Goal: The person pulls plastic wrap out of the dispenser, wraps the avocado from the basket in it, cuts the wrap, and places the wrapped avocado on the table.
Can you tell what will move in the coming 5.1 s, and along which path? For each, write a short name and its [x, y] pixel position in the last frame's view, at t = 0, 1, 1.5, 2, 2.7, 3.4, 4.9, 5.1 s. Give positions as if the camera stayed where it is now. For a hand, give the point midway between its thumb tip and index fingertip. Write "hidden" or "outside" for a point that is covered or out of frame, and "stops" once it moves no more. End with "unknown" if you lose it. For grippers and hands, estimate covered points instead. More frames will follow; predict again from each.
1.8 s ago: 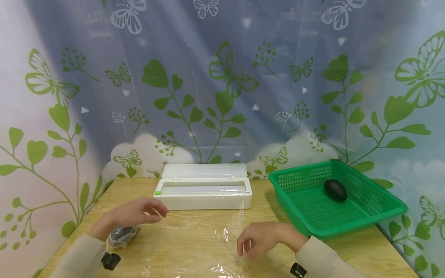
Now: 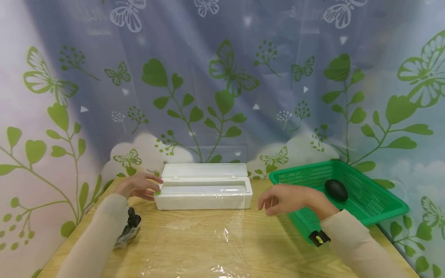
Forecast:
dark green avocado: [337, 190] [337, 190] [332, 187] [329, 188] [322, 190] [316, 183] [249, 207] [238, 216]

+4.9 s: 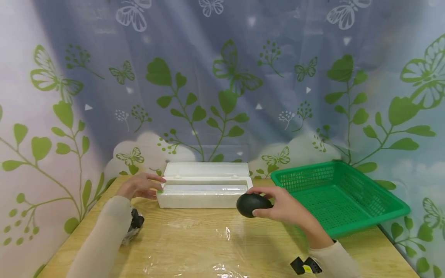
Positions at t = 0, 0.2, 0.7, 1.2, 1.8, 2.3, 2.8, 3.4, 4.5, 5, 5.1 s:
dark green avocado: [253, 205] [243, 214] [231, 222] [210, 238] [206, 241] [203, 240] [204, 239] [206, 238] stops
left hand: [168, 183] [168, 183] [167, 183] [168, 183] [168, 183] [168, 183] [168, 183] [168, 183] [174, 203] [180, 249] [181, 251]
right hand: [249, 200] [238, 208] [226, 217] [208, 231] [204, 235] [202, 235] [203, 233] [204, 232] [223, 227] [234, 253] [234, 255]

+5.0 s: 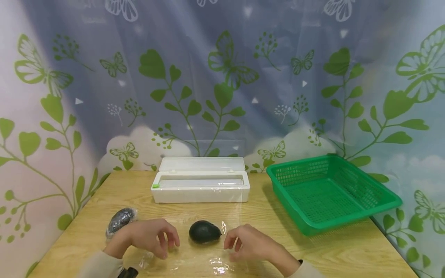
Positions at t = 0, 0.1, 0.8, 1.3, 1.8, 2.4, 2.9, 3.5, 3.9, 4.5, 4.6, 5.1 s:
clear plastic wrap sheet: [188, 236] [188, 236] [188, 236] [187, 239] [187, 239] [187, 239] [187, 235] [186, 232] [186, 230] [186, 225] [187, 223] [190, 218]
left hand: [175, 244] [177, 246] [167, 254] [167, 256] [166, 257] [168, 250] [163, 253] [157, 247] [156, 240] [163, 224] [163, 223] [165, 219]
right hand: [229, 247] [230, 249] [232, 258] [234, 263] [239, 268] [237, 245] [238, 235] [240, 235] [241, 234] [238, 221] [238, 220] [238, 214]

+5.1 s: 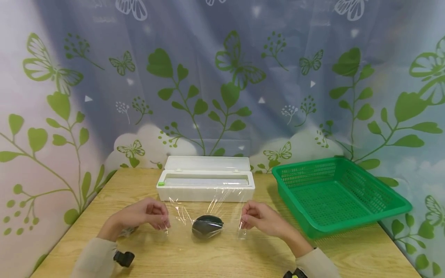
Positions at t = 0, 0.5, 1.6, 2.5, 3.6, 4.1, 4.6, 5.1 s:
clear plastic wrap sheet: [195, 216] [195, 216] [194, 214] [195, 213] [216, 214] [223, 214] [212, 214] [212, 211]
left hand: [170, 217] [170, 213] [172, 211] [178, 214] [217, 221] [213, 212] [212, 206] [210, 214]
right hand: [242, 214] [239, 211] [247, 210] [246, 210] [244, 211] [237, 202] [215, 220] [216, 218]

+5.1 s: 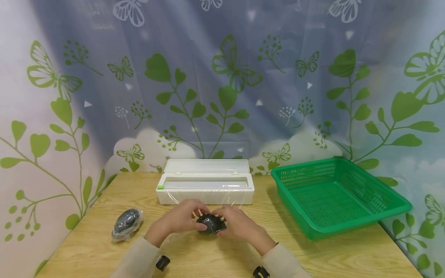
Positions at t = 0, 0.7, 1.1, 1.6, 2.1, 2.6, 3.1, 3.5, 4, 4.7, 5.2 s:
dark green avocado: [211, 225] [210, 218] [209, 219] [210, 219] [211, 218] [211, 219] [209, 218] [209, 216] stops
left hand: [209, 217] [209, 212] [208, 211] stops
right hand: [216, 220] [212, 213] [213, 212] [216, 213] [216, 212] [216, 212] [214, 211] stops

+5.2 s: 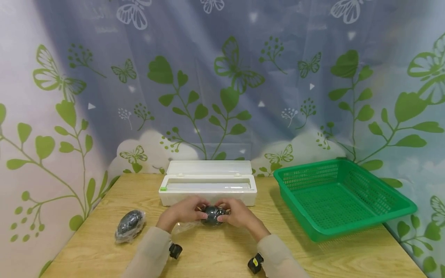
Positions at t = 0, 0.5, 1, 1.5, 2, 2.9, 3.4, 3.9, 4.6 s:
dark green avocado: [213, 215] [213, 216] [213, 219] [212, 220] [212, 220] [212, 223] [213, 226] [212, 230] [213, 231]
clear plastic wrap sheet: [213, 208] [213, 209] [213, 210] [212, 211] [212, 213] [212, 215] stops
right hand: [217, 210] [217, 211] [216, 213] [215, 214] [217, 216] [216, 217] [215, 219] [216, 219] [219, 216]

